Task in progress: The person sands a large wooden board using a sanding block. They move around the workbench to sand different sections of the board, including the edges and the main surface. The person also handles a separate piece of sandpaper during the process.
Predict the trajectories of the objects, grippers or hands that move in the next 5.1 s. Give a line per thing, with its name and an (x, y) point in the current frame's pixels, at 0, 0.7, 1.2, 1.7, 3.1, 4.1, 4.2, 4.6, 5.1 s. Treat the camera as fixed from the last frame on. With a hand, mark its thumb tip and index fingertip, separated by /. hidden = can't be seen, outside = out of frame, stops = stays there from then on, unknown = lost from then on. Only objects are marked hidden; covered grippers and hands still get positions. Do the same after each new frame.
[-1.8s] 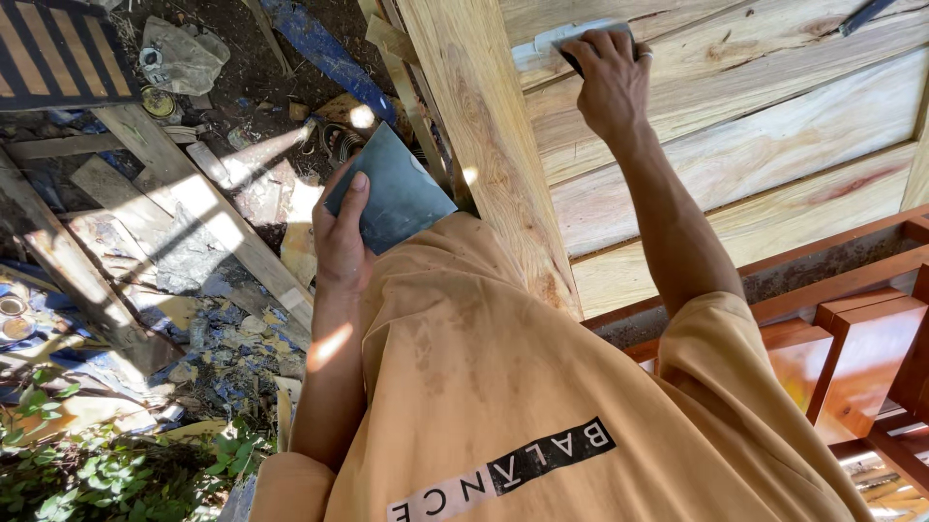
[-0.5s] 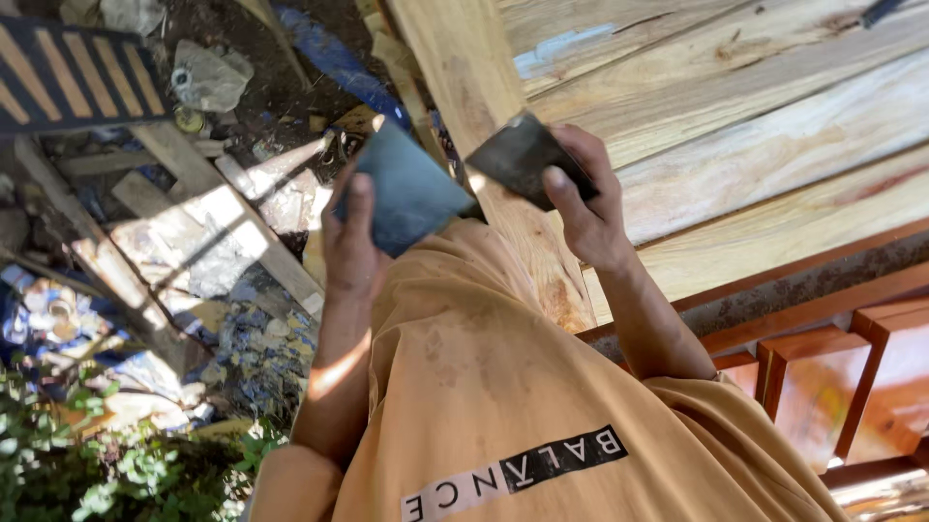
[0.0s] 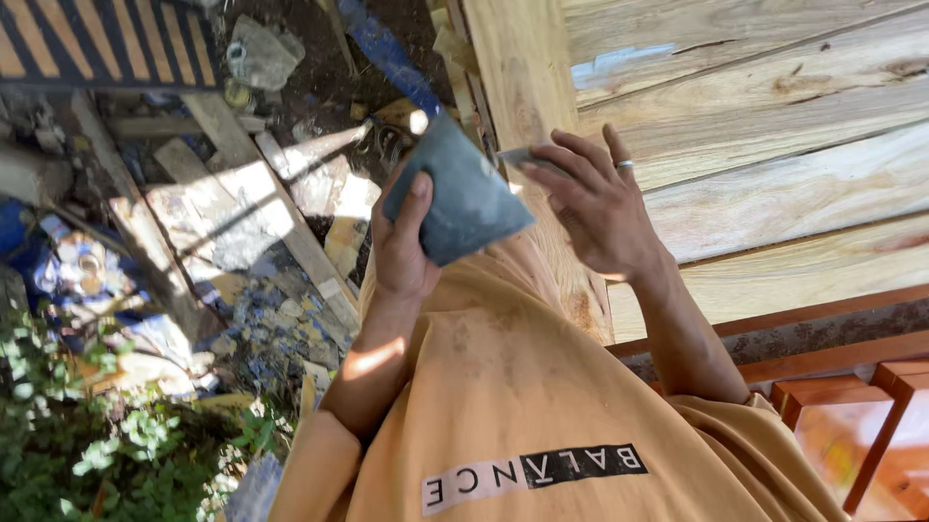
blue-green metal scraper plate: (459, 196) (488, 173) (490, 180) (390, 213) (401, 232) (442, 212) (503, 244) (504, 188) (494, 199)
dark metal scraper plate: (523, 157) (559, 224) (540, 204) (722, 76) (732, 43) (564, 178) (635, 193) (564, 235) (545, 206)
left hand: (424, 184)/(441, 154) (451, 154)/(471, 150) (495, 204)/(480, 151) (382, 200)/(378, 186) (392, 226)/(392, 210) (433, 214)/(440, 179) (496, 244)/(505, 215) (487, 185)/(489, 148) (509, 210)/(507, 180)
right hand: (559, 190)/(536, 166) (578, 172)/(576, 162) (550, 192)/(544, 168) (706, 73)/(698, 70) (736, 64)/(721, 45) (577, 170)/(562, 149) (638, 148)/(600, 125) (592, 149)/(552, 167) (559, 196)/(565, 181)

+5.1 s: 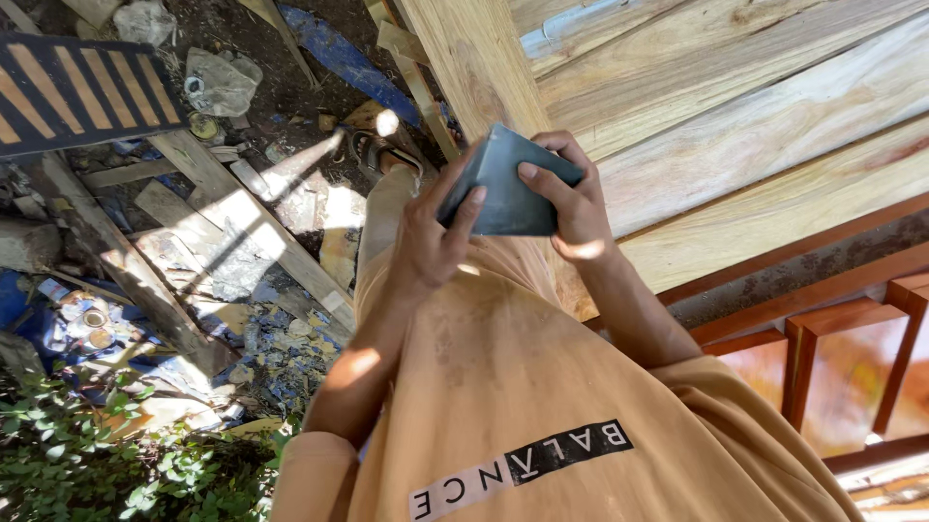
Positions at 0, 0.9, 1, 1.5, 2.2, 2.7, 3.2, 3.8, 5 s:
blue-green metal scraper plate: (462, 188) (409, 222) (411, 219) (404, 207) (216, 256) outside hidden hidden hidden
dark metal scraper plate: (515, 186) outside outside (672, 11) (559, 77) outside hidden hidden hidden
left hand: (477, 197)/(471, 166) (409, 213)/(407, 197) (409, 211)/(407, 196) (400, 192)/(400, 178) (199, 227)/(208, 253) outside unknown
right hand: (527, 173)/(531, 156) (680, 5)/outside (681, 8)/outside (686, 41)/(667, 8) (560, 102)/(552, 69) outside unknown

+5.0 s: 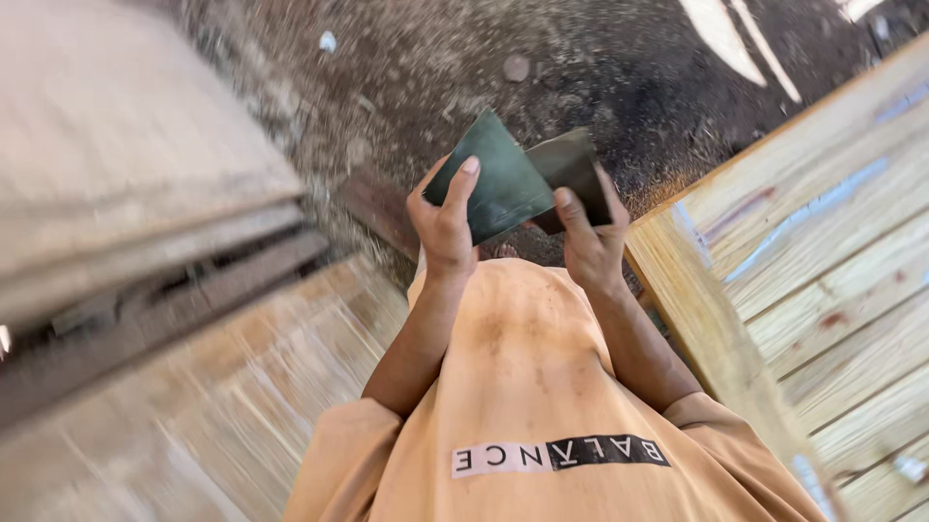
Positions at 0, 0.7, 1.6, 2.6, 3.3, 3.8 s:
blue-green metal scraper plate: (493, 180) (473, 61) (570, 123) (693, 187) (729, 176) (632, 177)
dark metal scraper plate: (566, 177) (531, 109) (647, 179) (771, 201) (723, 211) (684, 204)
left hand: (469, 166)/(478, 159) (473, 36)/(479, 37) (551, 98)/(566, 95) (667, 157)/(670, 156) (722, 199)/(719, 162) (629, 146)/(626, 152)
right hand: (566, 195)/(567, 161) (500, 109)/(521, 84) (661, 183)/(656, 177) (780, 233)/(799, 209) (748, 220)/(746, 194) (671, 233)/(679, 199)

